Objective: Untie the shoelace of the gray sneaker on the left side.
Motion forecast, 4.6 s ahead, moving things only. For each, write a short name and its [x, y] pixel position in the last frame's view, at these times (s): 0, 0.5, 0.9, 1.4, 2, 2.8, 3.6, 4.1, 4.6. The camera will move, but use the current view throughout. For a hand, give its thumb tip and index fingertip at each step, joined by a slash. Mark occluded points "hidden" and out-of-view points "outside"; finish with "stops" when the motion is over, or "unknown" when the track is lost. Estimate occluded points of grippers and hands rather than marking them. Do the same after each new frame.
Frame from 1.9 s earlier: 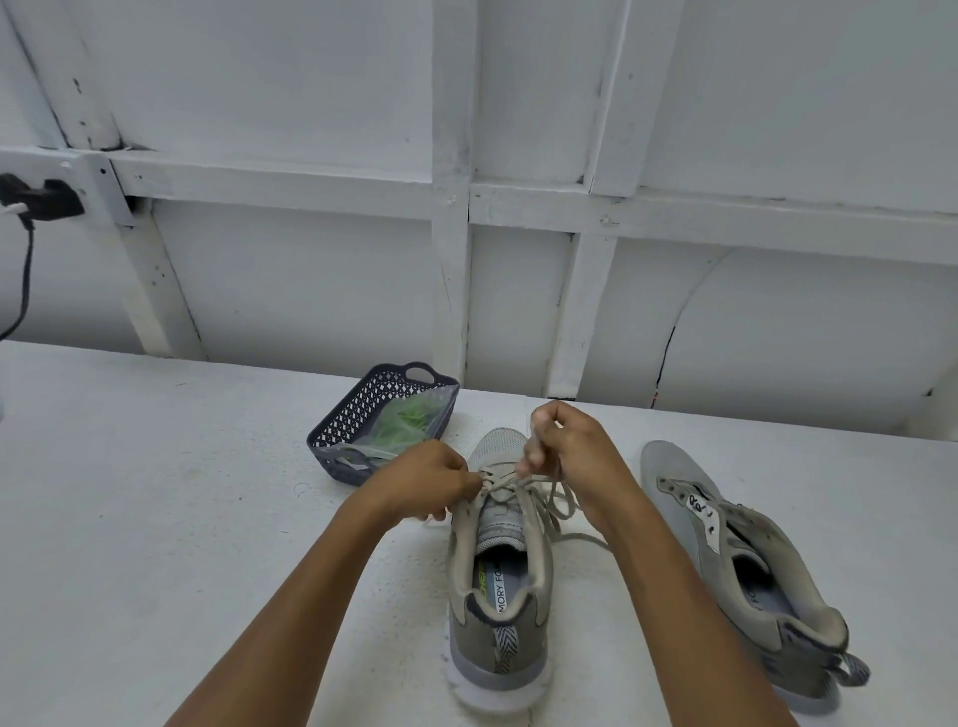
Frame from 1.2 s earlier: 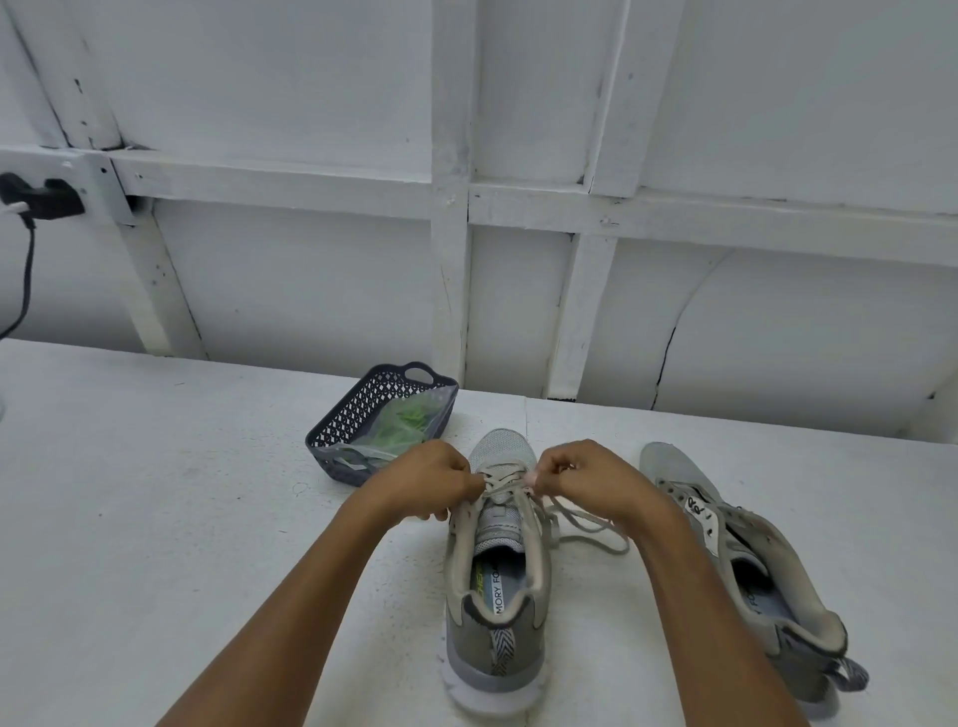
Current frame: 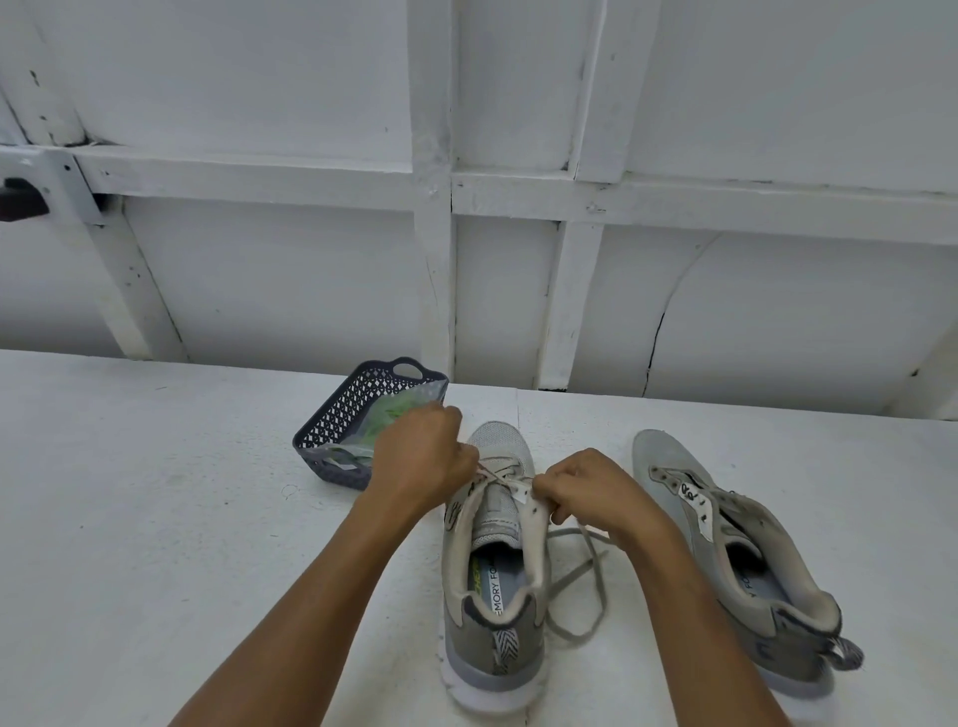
left hand: [457, 441]/[448, 446] [514, 471]/[518, 474] [512, 458]/[514, 461] [512, 412]/[508, 423] [499, 411]/[496, 418] [497, 468]/[456, 491] [460, 473]/[442, 494] [456, 475]/[440, 496] [467, 475]/[450, 497]
right hand: [538, 489]/[551, 514] [538, 492]/[543, 517] [539, 495]/[544, 516] [539, 494]/[540, 515] [545, 496]/[549, 520] [510, 483]/[526, 490] [497, 471]/[479, 452] [516, 428]/[529, 443] [475, 468]/[483, 467]

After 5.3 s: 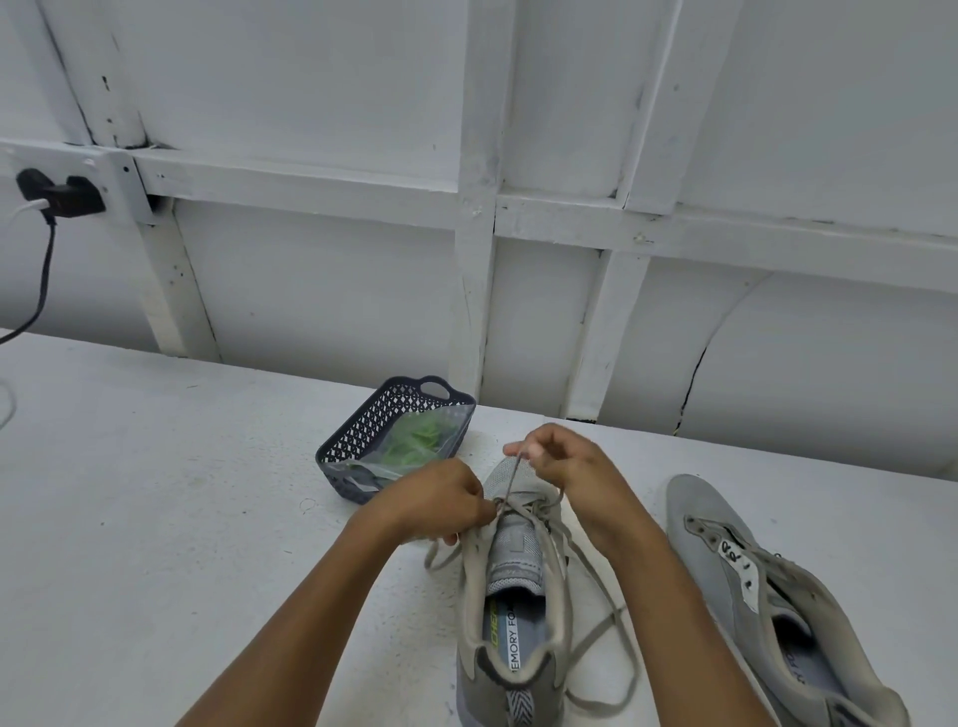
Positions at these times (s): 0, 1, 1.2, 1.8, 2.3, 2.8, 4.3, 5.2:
gray shoelace: [519, 502] [519, 504] [515, 507] [570, 522] [594, 596] [597, 605] [518, 486] [507, 508]
left hand: [487, 505]/[471, 528] [489, 505]/[475, 528] [491, 506]/[477, 529] [490, 509]/[479, 529] [514, 497]/[510, 498] [532, 505]/[526, 509] [534, 392]/[531, 405] [516, 468]/[493, 483]
right hand: [526, 451]/[524, 460] [512, 496]/[522, 499] [515, 511]/[521, 517] [572, 453]/[580, 470] [529, 499]/[570, 532] [558, 516]/[580, 536] [566, 532]/[584, 545] [562, 526]/[579, 543]

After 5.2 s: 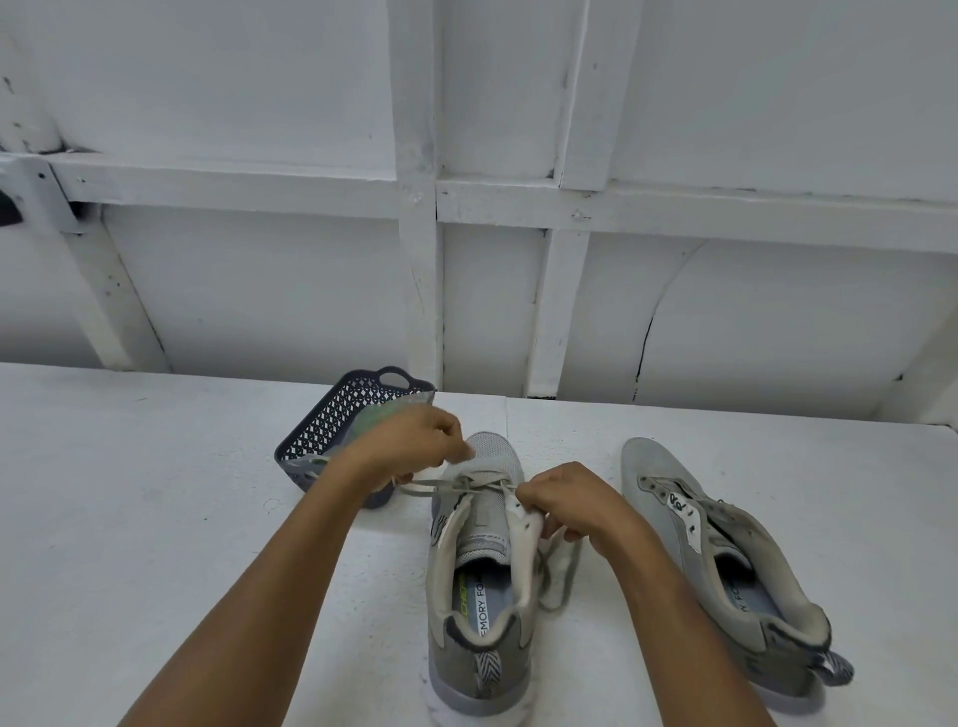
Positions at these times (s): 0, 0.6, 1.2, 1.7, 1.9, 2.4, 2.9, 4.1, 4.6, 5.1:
gray shoelace: [467, 484] [478, 490] [494, 469] [475, 486] [482, 467] [480, 483] [518, 486] [561, 555] [564, 559] [567, 564]
left hand: [473, 445]/[452, 461] [466, 483]/[447, 504] [456, 476]/[444, 498] [455, 478]/[448, 498] [453, 476]/[444, 498] [454, 474]/[444, 500] [455, 474]/[443, 499] [495, 483]/[498, 480] [458, 442]/[470, 427] [502, 475]/[501, 478]
right hand: [521, 496]/[536, 509] [494, 489]/[474, 495] [518, 444]/[520, 433] [478, 473]/[472, 483] [492, 417]/[488, 425] [480, 470]/[481, 481] [489, 429]/[496, 445] [499, 488]/[517, 508] [523, 493]/[536, 501] [528, 496]/[531, 508]

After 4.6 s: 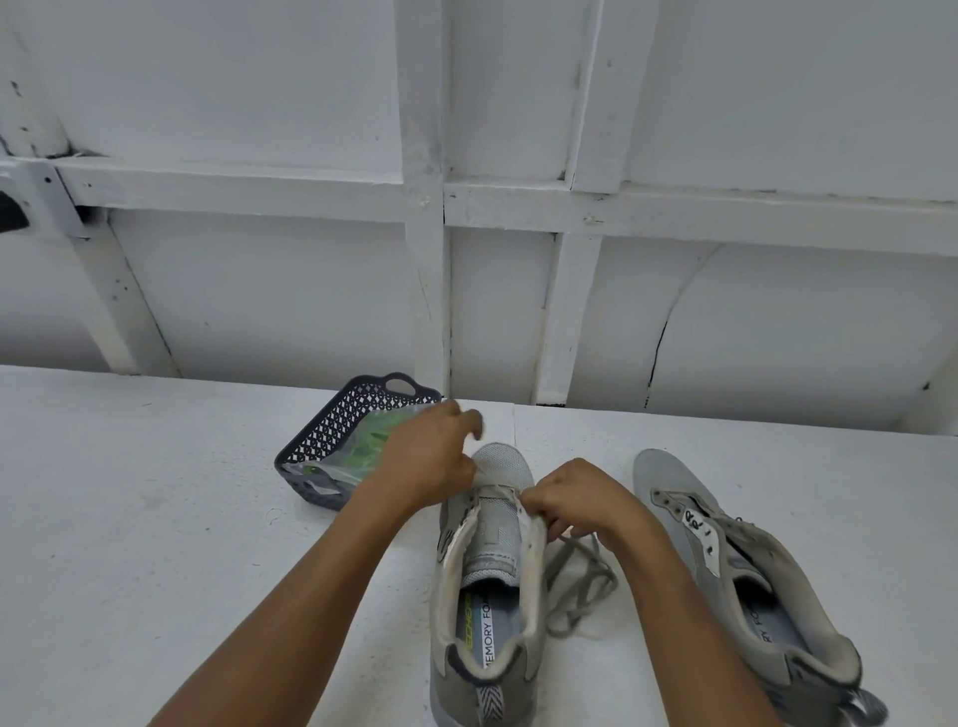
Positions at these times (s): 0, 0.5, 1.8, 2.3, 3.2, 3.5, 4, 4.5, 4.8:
gray shoelace: [575, 577] [577, 582] [590, 589] [589, 590] [491, 492] [484, 488] [459, 492] [435, 493] [426, 519]
left hand: [466, 453]/[478, 437] [510, 488]/[509, 491] [519, 483]/[518, 488] [509, 499]/[502, 494] [462, 483]/[457, 479] [471, 467]/[467, 477] [469, 453]/[463, 464] [470, 432]/[471, 446] [470, 483]/[465, 479]
right hand: [533, 507]/[546, 517] [537, 511]/[540, 524] [539, 513]/[541, 523] [534, 511]/[533, 524] [513, 496]/[512, 463] [500, 500]/[495, 469] stops

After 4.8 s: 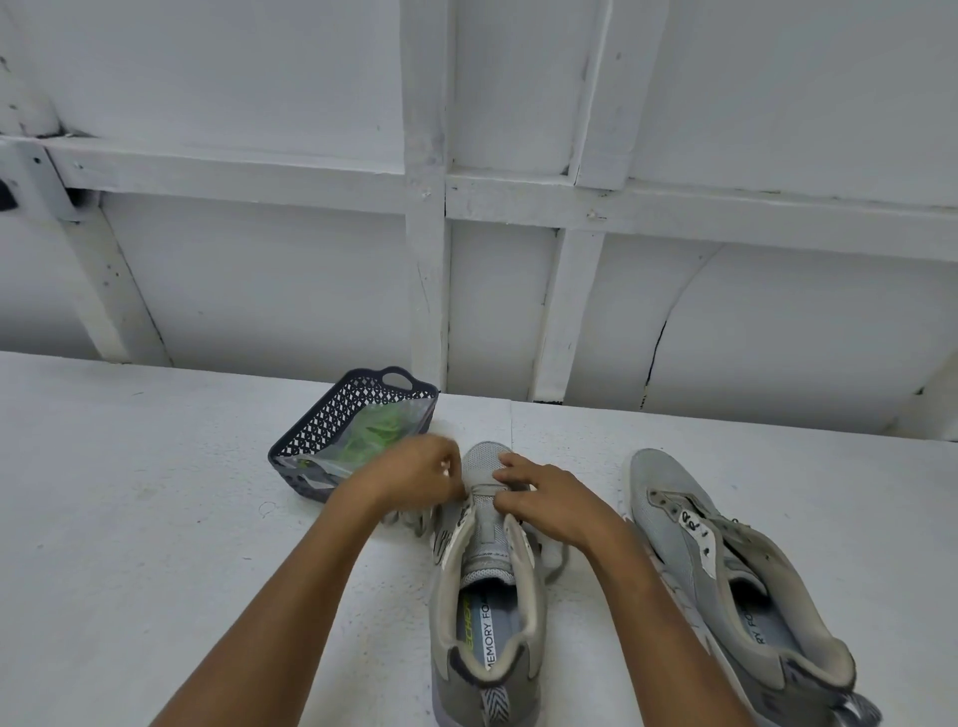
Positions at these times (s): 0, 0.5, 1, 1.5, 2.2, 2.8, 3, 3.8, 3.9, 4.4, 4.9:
gray shoelace: [422, 514] [409, 496] [414, 500] [403, 522] [399, 517] [389, 534] [373, 551] outside outside hidden outside
left hand: [466, 479]/[461, 475] [446, 417]/[446, 431] [457, 421]/[461, 440] [455, 478]/[459, 483] [438, 439]/[424, 454] [429, 450]/[420, 458] [411, 444]/[405, 459] outside outside unknown
right hand: [493, 499]/[487, 469] [495, 499]/[487, 470] [497, 502]/[489, 468] [493, 500]/[485, 469] [484, 455]/[475, 438] [453, 502]/[432, 537] [451, 520]/[388, 526] outside unknown

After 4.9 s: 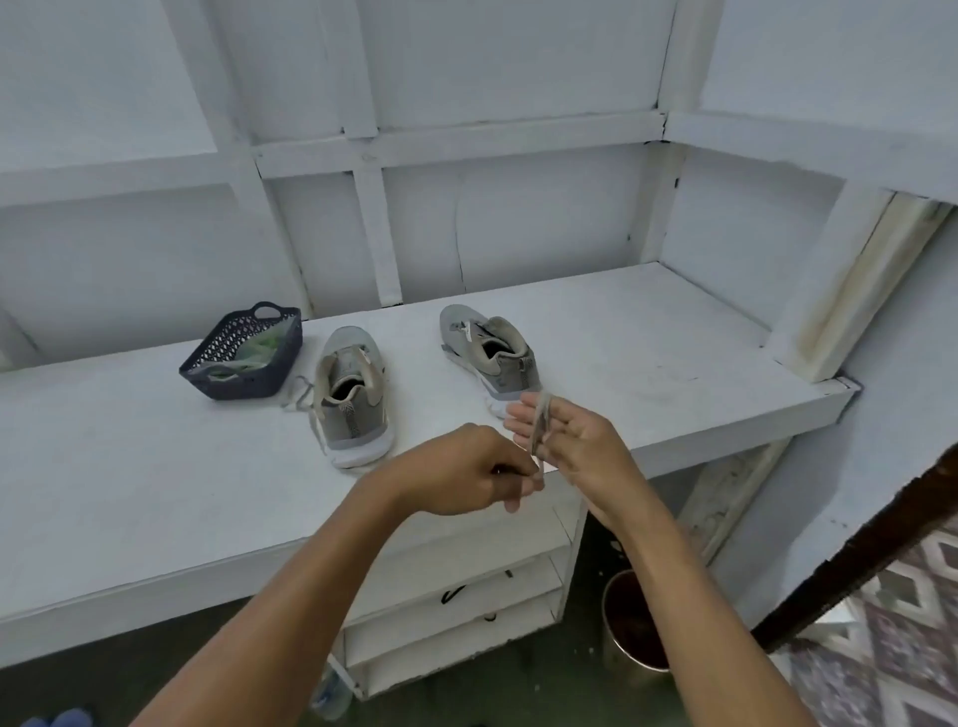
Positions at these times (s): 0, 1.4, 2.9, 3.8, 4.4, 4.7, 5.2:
gray shoelace: [539, 426] [468, 312] [506, 309] [504, 360] [549, 395] [611, 404] [703, 454]
left hand: [530, 477]/[536, 486] [443, 349]/[445, 359] [481, 349]/[468, 362] [508, 337]/[503, 349] [547, 357]/[568, 358] [594, 374]/[589, 384] [696, 450]/[726, 423]
right hand: [542, 439]/[514, 403] [475, 305]/[459, 288] [505, 303]/[493, 286] [519, 329]/[483, 356] [553, 350]/[541, 393] [628, 367]/[603, 396] [724, 428]/[705, 439]

